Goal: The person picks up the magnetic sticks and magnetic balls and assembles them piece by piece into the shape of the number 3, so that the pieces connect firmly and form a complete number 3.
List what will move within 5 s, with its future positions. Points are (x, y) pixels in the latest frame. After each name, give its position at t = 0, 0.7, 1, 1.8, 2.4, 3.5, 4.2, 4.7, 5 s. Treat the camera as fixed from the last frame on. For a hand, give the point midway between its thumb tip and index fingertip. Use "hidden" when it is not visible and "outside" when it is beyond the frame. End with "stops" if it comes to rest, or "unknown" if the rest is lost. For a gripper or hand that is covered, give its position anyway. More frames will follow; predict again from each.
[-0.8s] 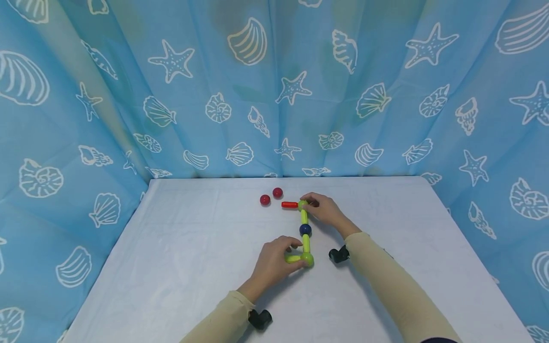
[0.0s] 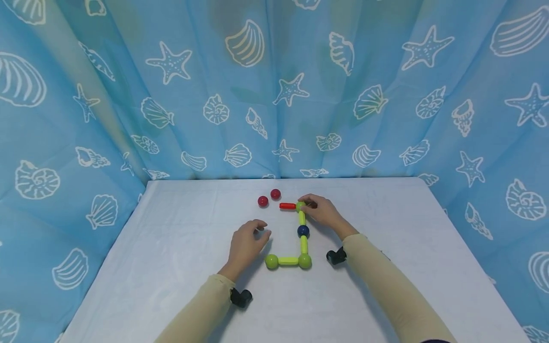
red magnetic ball: (262, 201) (262, 201) (262, 201) (263, 202) (270, 205) (274, 206) stops
left hand: (273, 227) (260, 209) (261, 203) (269, 202) (275, 205) stops

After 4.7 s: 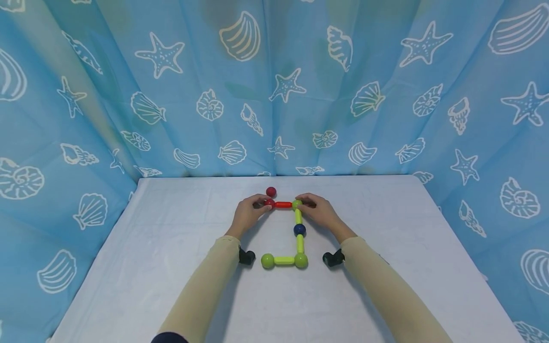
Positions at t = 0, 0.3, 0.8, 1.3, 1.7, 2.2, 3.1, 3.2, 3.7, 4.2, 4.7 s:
peach magnetic stick: hidden hidden (315, 200) (316, 199) (316, 202) (317, 208) (317, 222) (317, 224) (319, 229) (319, 229) (311, 221)
right hand: (300, 201) (302, 201) (315, 201) (320, 199) (320, 201) (321, 207) (322, 221) (322, 223) (323, 227) (323, 227) (317, 220)

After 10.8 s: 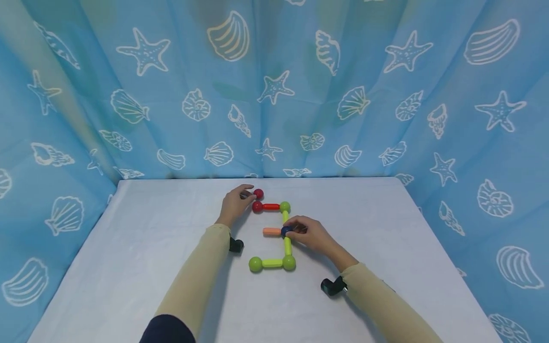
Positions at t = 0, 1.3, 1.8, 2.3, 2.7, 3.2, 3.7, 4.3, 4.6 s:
red magnetic ball: (258, 194) (254, 194) (246, 198) (244, 205) (245, 211) (248, 219) (252, 227) (253, 230) (255, 231)
left hand: (259, 191) (259, 193) (252, 196) (249, 203) (249, 208) (252, 216) (257, 223) (258, 227) (260, 227)

